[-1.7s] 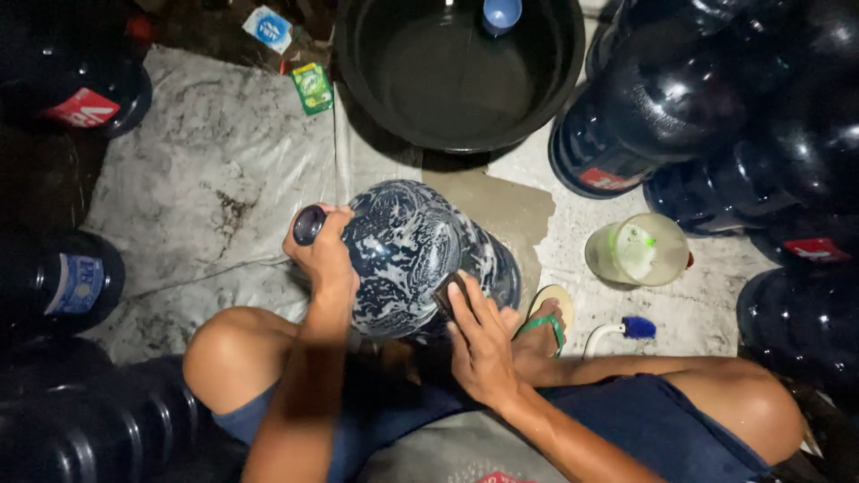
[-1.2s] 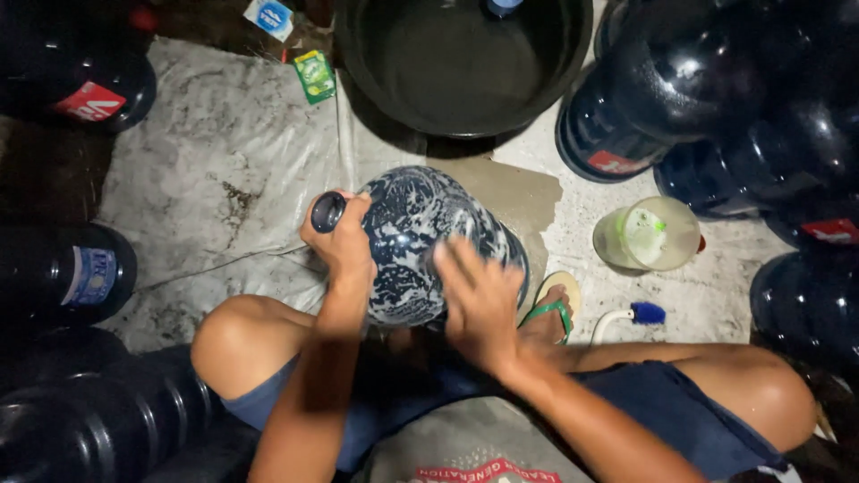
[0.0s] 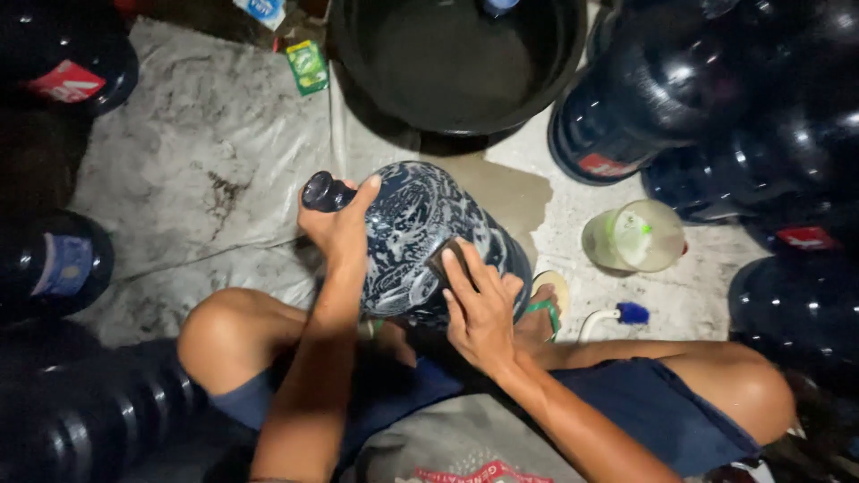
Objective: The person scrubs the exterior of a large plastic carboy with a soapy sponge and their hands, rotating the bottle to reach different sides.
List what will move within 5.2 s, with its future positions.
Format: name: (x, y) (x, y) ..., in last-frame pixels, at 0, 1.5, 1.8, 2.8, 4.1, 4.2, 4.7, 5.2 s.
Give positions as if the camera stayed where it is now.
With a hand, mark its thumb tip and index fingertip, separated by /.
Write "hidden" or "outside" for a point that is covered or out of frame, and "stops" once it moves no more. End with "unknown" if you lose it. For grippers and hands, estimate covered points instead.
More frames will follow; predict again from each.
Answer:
soapy blue plastic carboy: (419, 244) (425, 252) (430, 258) (437, 238) (433, 257) (431, 261) (432, 245) (429, 231)
small dark scrub brush with white bristles: (448, 263) (474, 229) (454, 223) (453, 237) (491, 230) (494, 258) (482, 273) (599, 228)
left hand: (380, 181)/(343, 184) (367, 203)/(342, 198) (378, 203)/(357, 197) (383, 202)/(359, 189) (398, 216)/(376, 203) (393, 221)/(369, 209) (374, 186)/(346, 188) (324, 197)/(296, 178)
right hand: (448, 287)/(445, 252) (473, 247)/(472, 208) (459, 250)/(450, 215) (451, 263)/(442, 229) (491, 248)/(490, 210) (492, 277)/(495, 240) (487, 287)/(483, 253) (605, 237)/(619, 205)

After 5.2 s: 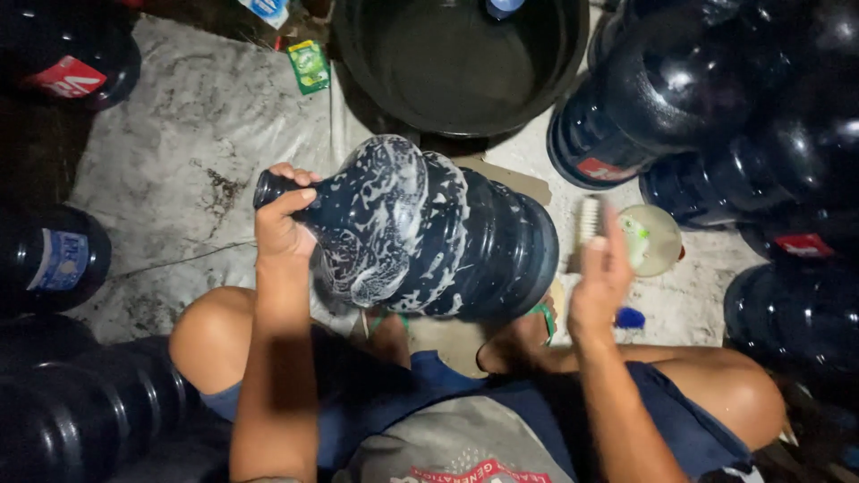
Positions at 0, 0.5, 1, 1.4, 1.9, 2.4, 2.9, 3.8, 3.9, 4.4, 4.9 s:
soapy blue plastic carboy: (423, 231) (413, 231) (417, 228) (415, 225) (422, 217) (424, 218) (422, 238) (419, 250) (419, 249) (425, 263) (427, 275)
small dark scrub brush with white bristles: (592, 228) (459, 229) (462, 204) (455, 197) (460, 213) (465, 187) (467, 215) (466, 208) (467, 206) (464, 195) (475, 209)
left hand: (317, 196)/(288, 177) (354, 181)/(329, 159) (361, 177)/(333, 172) (347, 186)/(318, 189) (340, 166)/(298, 190) (356, 178)/(330, 182) (366, 178)/(322, 178) (360, 187)/(327, 181) (363, 187)/(335, 180) (372, 200)/(352, 188) (387, 208)/(367, 190)
right hand: (597, 237)/(611, 205) (464, 249)/(458, 213) (453, 213)/(467, 185) (450, 211)/(463, 176) (446, 229)/(471, 192) (458, 199)/(467, 166) (461, 232)/(471, 197) (460, 215)/(469, 191) (464, 215)/(472, 187) (467, 196)/(461, 186) (479, 213)/(475, 201)

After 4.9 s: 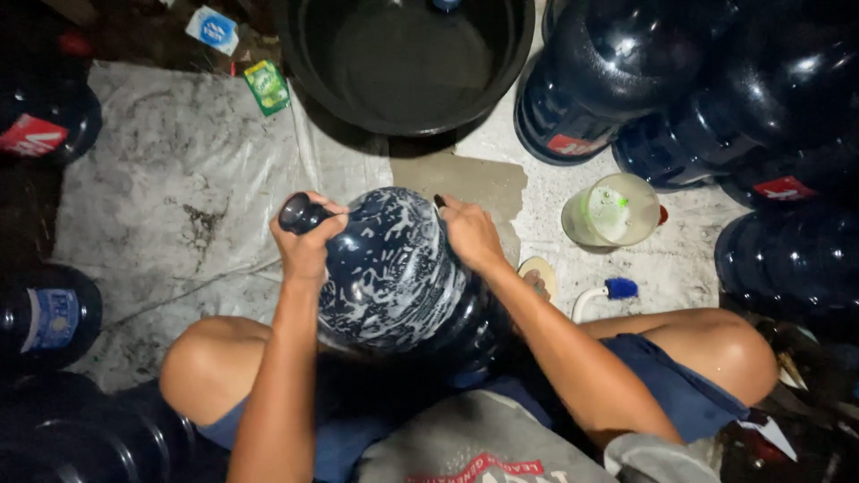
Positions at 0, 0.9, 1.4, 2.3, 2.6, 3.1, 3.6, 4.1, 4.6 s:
soapy blue plastic carboy: (403, 278) (395, 248) (389, 247) (395, 257) (392, 257) (395, 261) (400, 256) (405, 238) (409, 245)
small dark scrub brush with white bristles: (443, 205) (431, 267) (428, 244) (456, 220) (453, 220) (435, 222) (453, 230) (445, 230) (454, 223)
left hand: (352, 218)/(330, 203) (323, 196)/(288, 198) (312, 209)/(287, 209) (321, 224)/(294, 225) (314, 227)/(287, 227) (323, 233)/(293, 233) (322, 239)/(288, 235) (320, 225)/(287, 220) (331, 231)/(303, 239)
right hand: (445, 209)/(443, 198) (423, 289)/(429, 248) (426, 261)/(430, 227) (460, 226)/(457, 204) (457, 229)/(453, 204) (435, 238)/(429, 206) (458, 245)/(458, 213) (447, 247)/(448, 209) (455, 239)/(455, 204)

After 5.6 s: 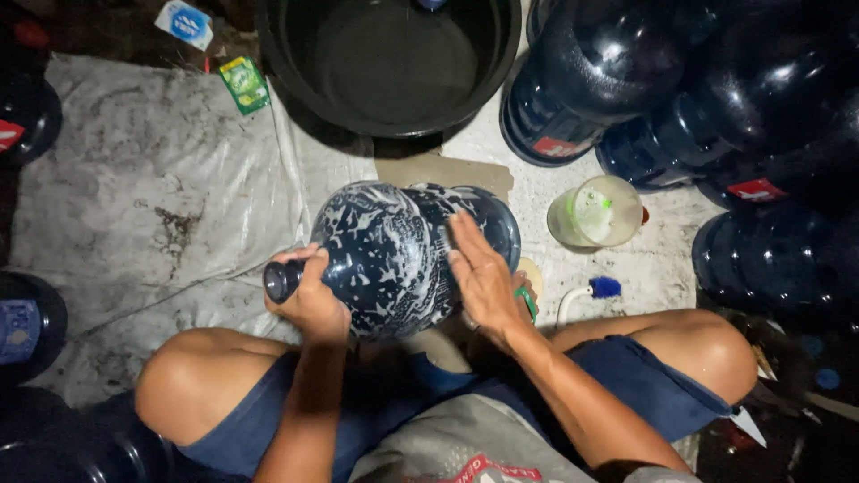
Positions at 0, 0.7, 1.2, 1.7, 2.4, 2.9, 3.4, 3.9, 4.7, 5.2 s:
soapy blue plastic carboy: (403, 255) (401, 258) (396, 260) (388, 262) (384, 244) (375, 251) (376, 248) (378, 256) (381, 238) (346, 234)
small dark scrub brush with white bristles: (454, 235) (447, 236) (447, 235) (452, 238) (446, 230) (435, 256) (451, 228) (514, 213) (430, 277) (387, 290)
left hand: (324, 249)/(295, 260) (327, 255)/(293, 256) (341, 258)/(307, 250) (307, 256)/(277, 260) (335, 251)/(302, 248) (297, 233)/(257, 252) (302, 231)/(272, 234) (291, 232)/(258, 219) (330, 172)/(292, 170) (314, 186)/(270, 170)
right hand: (454, 256)/(451, 218) (449, 255)/(442, 218) (446, 254)/(443, 216) (454, 255)/(452, 221) (445, 250)/(443, 211) (435, 277)/(431, 241) (455, 245)/(456, 208) (514, 219)/(522, 191) (429, 306)/(419, 270) (389, 314)/(370, 283)

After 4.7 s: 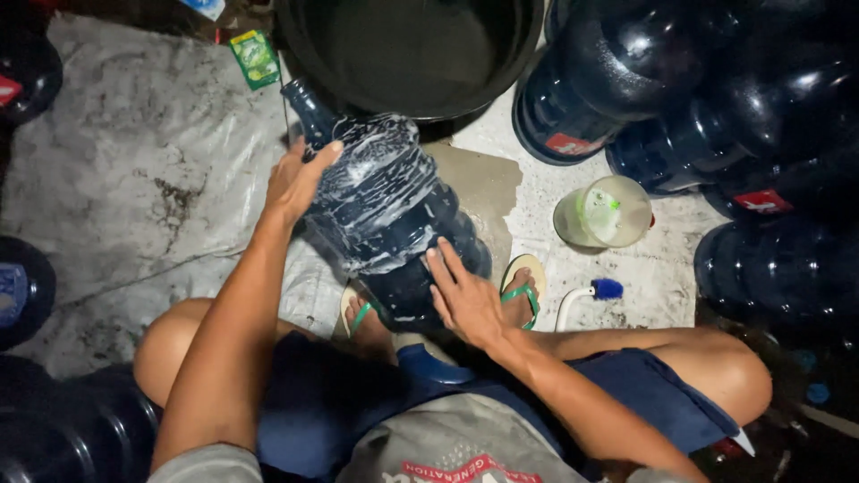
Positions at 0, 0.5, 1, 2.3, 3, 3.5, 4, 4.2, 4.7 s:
soapy blue plastic carboy: (389, 219) (354, 212) (408, 238) stops
small dark scrub brush with white bristles: (438, 260) (393, 271) (442, 224) (442, 190) (441, 227) (465, 202) (445, 211) (416, 234) (438, 175)
left hand: (344, 145)/(302, 143) (326, 158)/(280, 141) (381, 194)/(359, 163) (376, 194)/(354, 162) stops
right hand: (435, 290)/(427, 253) (393, 296)/(376, 263) (439, 250)/(431, 219) (437, 204)/(426, 185) (439, 231)/(427, 220) (467, 208)/(459, 190) (443, 220)/(429, 203) (431, 226)/(411, 211) (439, 183)/(431, 166)

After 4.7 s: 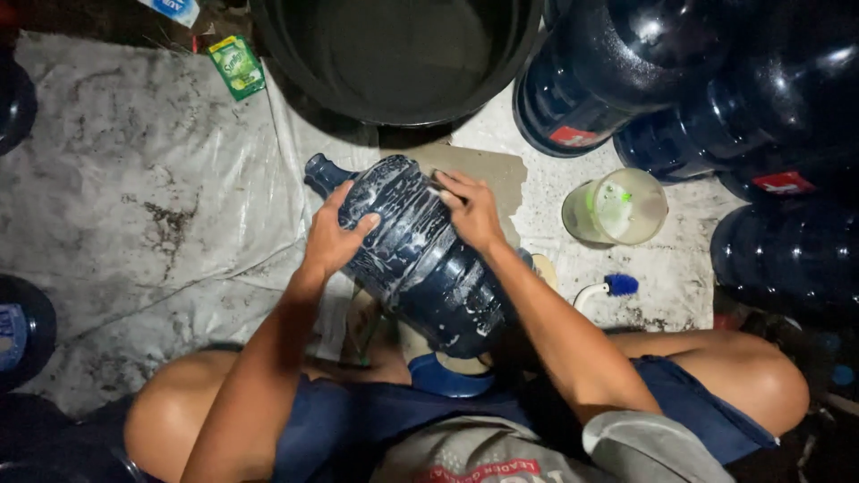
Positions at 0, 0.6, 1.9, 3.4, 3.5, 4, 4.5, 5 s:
soapy blue plastic carboy: (423, 255) (418, 260) (408, 278) (407, 275) (406, 277) (406, 275) (398, 278) (407, 282)
small dark scrub brush with white bristles: (444, 186) (424, 202) (437, 220) (417, 278) (441, 246) (421, 223) (406, 249) (506, 264)
left hand: (376, 218)/(350, 182) (366, 234)/(340, 197) (369, 229)/(348, 194) (370, 227)/(349, 192) (370, 227)/(349, 192) (372, 224)/(351, 189) (367, 230)/(346, 192) (367, 252)/(332, 211)
right hand: (447, 194)/(437, 177) (416, 205)/(405, 190) (445, 234)/(417, 227) (411, 296)/(398, 293) (434, 253)/(426, 248) (415, 238)/(407, 221) (390, 274)/(381, 251) (504, 242)/(504, 249)

